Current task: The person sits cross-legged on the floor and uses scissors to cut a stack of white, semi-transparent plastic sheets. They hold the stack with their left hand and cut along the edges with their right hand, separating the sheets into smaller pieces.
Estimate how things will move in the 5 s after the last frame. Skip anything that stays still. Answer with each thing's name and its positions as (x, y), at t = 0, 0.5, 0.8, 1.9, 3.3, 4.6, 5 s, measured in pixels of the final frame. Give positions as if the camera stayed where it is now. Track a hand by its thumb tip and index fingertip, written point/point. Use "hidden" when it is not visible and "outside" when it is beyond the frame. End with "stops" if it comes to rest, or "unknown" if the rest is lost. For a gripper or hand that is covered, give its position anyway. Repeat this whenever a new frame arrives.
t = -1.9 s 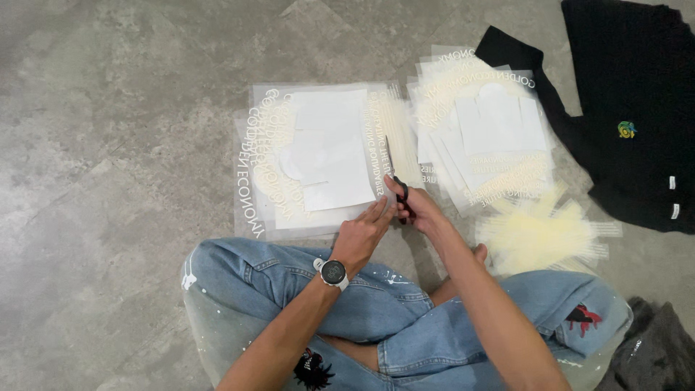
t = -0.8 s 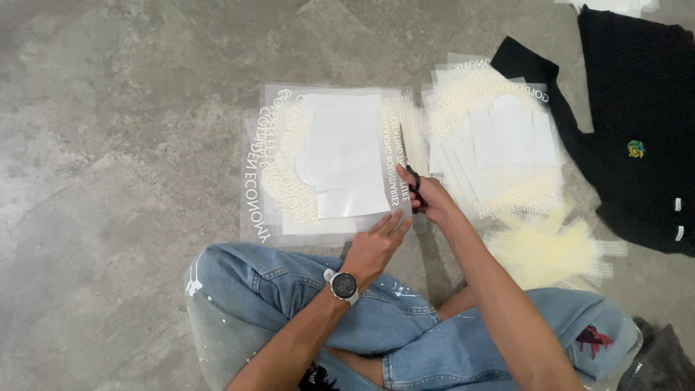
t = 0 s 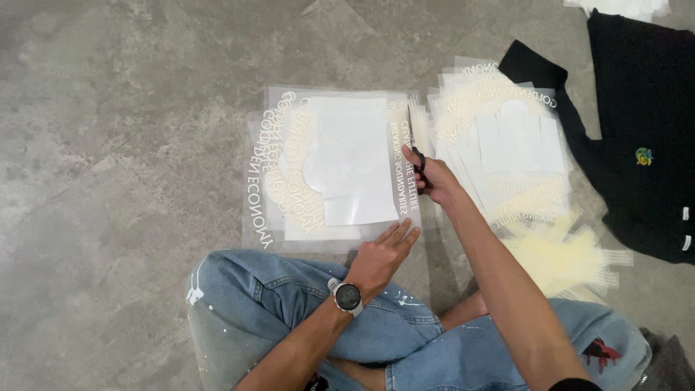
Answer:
scissors with black and red handles: (415, 150) (471, 134) (435, 199) (474, 190) (424, 258) (412, 250) (410, 244)
clear sheet with white print: (346, 160) (354, 186) (354, 174) (386, 188) (507, 156) stops
left hand: (407, 249)/(420, 231) (397, 229)/(401, 212) (385, 207)/(386, 198) (431, 260)/(451, 254) (378, 228)/(399, 206) (384, 230)/(399, 212) (385, 229)/(399, 213)
right hand: (398, 146)/(413, 167) (443, 147)/(449, 160) (425, 205)/(443, 209) (435, 200)/(446, 212) (414, 260)/(415, 282) (400, 254)/(406, 274) (402, 248)/(407, 269)

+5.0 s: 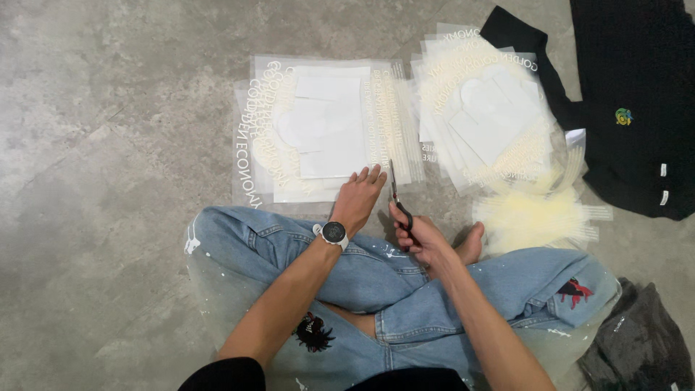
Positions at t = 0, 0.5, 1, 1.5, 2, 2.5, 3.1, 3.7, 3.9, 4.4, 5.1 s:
scissors with black and red handles: (396, 201) (397, 190) (402, 185) (402, 183) (403, 177) (402, 169) (402, 154) (402, 143) (403, 137) (415, 98) (422, 152)
clear sheet with white print: (324, 126) (320, 131) (322, 135) (324, 137) (326, 139) (330, 144) (333, 144) (338, 146) (339, 147) (336, 147) (328, 140)
left hand: (373, 190)/(385, 174) (375, 189)/(387, 175) (373, 193)/(392, 179) (376, 192)/(394, 180) (377, 195)/(396, 182) (380, 198)/(400, 185) (386, 201)/(403, 187) (384, 206)/(406, 190) (385, 207)/(407, 191) (387, 206)/(406, 192) (371, 204)/(374, 171)
right hand: (388, 204)/(394, 225) (389, 194)/(396, 215) (395, 188)/(402, 209) (394, 183)/(402, 205) (393, 175)/(400, 197) (391, 165)/(398, 189) (388, 155)/(404, 176) (389, 144)/(404, 165) (388, 137)/(403, 158) (400, 96)/(408, 119) (412, 166)/(430, 168)

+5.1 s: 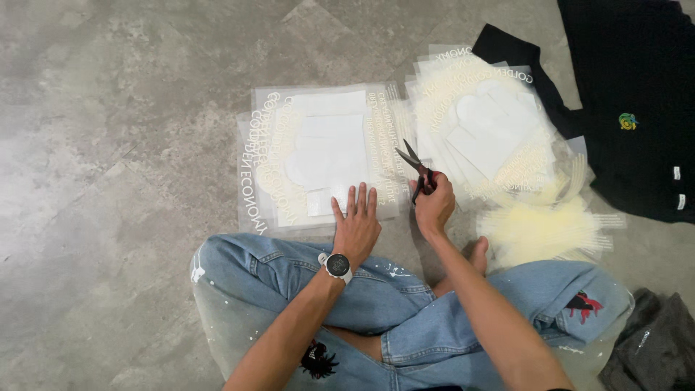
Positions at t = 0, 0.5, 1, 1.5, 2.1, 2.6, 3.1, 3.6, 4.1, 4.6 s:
scissors with black and red handles: (420, 168) (416, 178) (479, 165) (578, 247) (575, 196) (547, 216) (540, 215) (538, 210) (441, 194) (424, 188)
pile of pale yellow plastic strips: (540, 231) (540, 231) (540, 231) (539, 224) (557, 224) (565, 242) (572, 246) (573, 247) (559, 251) (559, 251)
left hand: (372, 221)/(373, 190) (371, 222)/(372, 192) (370, 218)/(373, 192) (367, 206)/(366, 186) (372, 206)/(369, 186) (374, 207)/(371, 191) (373, 209)/(372, 192) (374, 208)/(371, 191) (371, 221)/(378, 189) (387, 223)/(391, 212)
right hand: (412, 183)/(428, 183) (407, 183)/(426, 187) (463, 171)/(478, 175) (551, 237)/(560, 252) (550, 209)/(563, 218) (528, 224)/(546, 236) (521, 222)/(538, 229) (525, 210)/(536, 223) (423, 200)/(420, 209) (400, 208)/(408, 211)

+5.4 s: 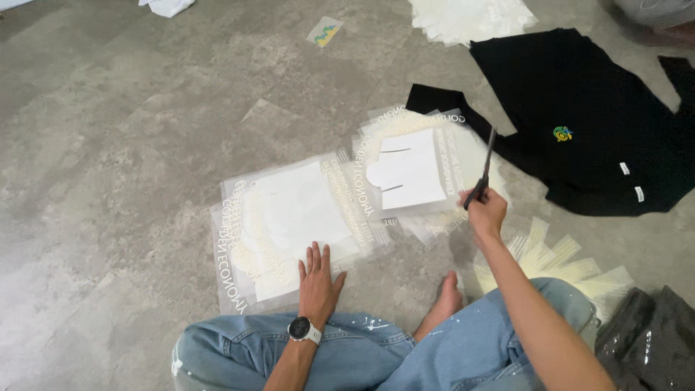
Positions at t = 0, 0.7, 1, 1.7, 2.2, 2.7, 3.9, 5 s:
scissors with black and red handles: (484, 177) (488, 203) (495, 202) (398, 237) (383, 231) (367, 228) (339, 231) (341, 240)
clear sheet with white print: (406, 169) (428, 175) stops
left hand: (343, 273)/(327, 246) (343, 271)/(322, 246) (343, 271)/(323, 248) (326, 265)/(325, 255) (324, 275)/(325, 257) (321, 270)/(317, 241) (320, 270)/(306, 245) (292, 285)/(287, 253)
right hand: (457, 193)/(464, 192) (473, 218)/(473, 222) (474, 201)/(470, 215) (382, 248)/(386, 259) (366, 253)/(375, 253) (354, 250)/(361, 249) (333, 249)/(343, 249) (354, 259)/(355, 249)

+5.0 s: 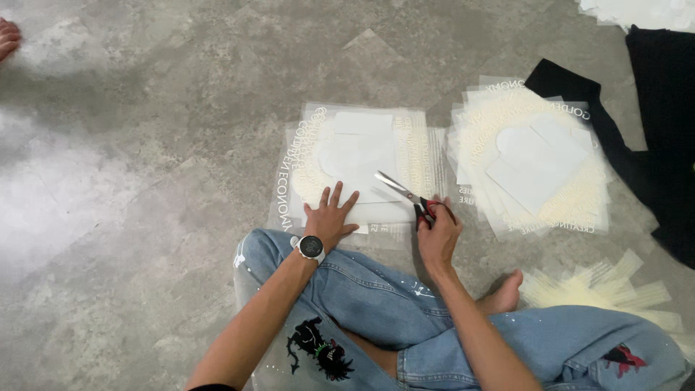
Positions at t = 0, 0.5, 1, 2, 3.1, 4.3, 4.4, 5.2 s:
scissors with black and red handles: (415, 199) (405, 199) (424, 194) (451, 195) (422, 265) (416, 241) stops
stack of clear printed sheets: (357, 172) (342, 167) stops
left hand: (354, 225)/(358, 193) (344, 223)/(342, 187) (363, 215)/(374, 186) (367, 218)/(376, 208) (372, 216)/(392, 192) (375, 217)/(401, 200) stops
right hand: (421, 221)/(427, 212) (414, 219)/(420, 210) (413, 206)/(422, 210) (429, 206)/(432, 216) (416, 271)/(414, 296) (408, 245)/(411, 271) (409, 247)/(412, 271) (402, 246)/(406, 268)

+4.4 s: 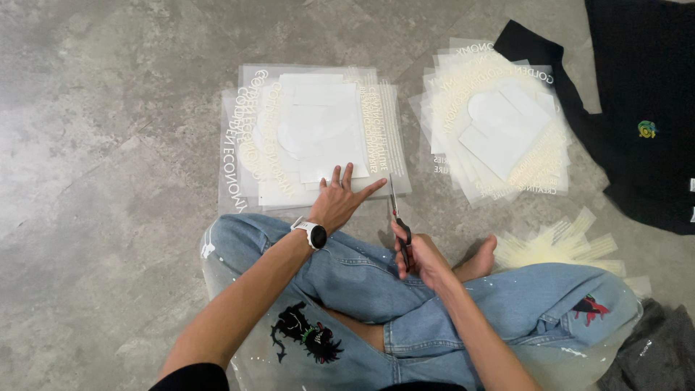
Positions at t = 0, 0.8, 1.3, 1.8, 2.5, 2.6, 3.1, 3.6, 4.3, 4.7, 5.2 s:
scissors with black and red handles: (396, 217) (395, 216) (392, 218) (393, 213) (394, 208) (394, 208) (395, 202) (394, 205) (394, 198) (394, 189) (394, 190)
right hand: (390, 224)/(395, 248) (384, 223)/(388, 245) (385, 223)/(388, 245) (386, 219)/(388, 239) (388, 213)/(389, 233) (389, 213)/(390, 233) (391, 207)/(391, 229) (389, 210)/(391, 231) (388, 203)/(391, 224) (390, 193)/(391, 215) (390, 195)/(392, 215)

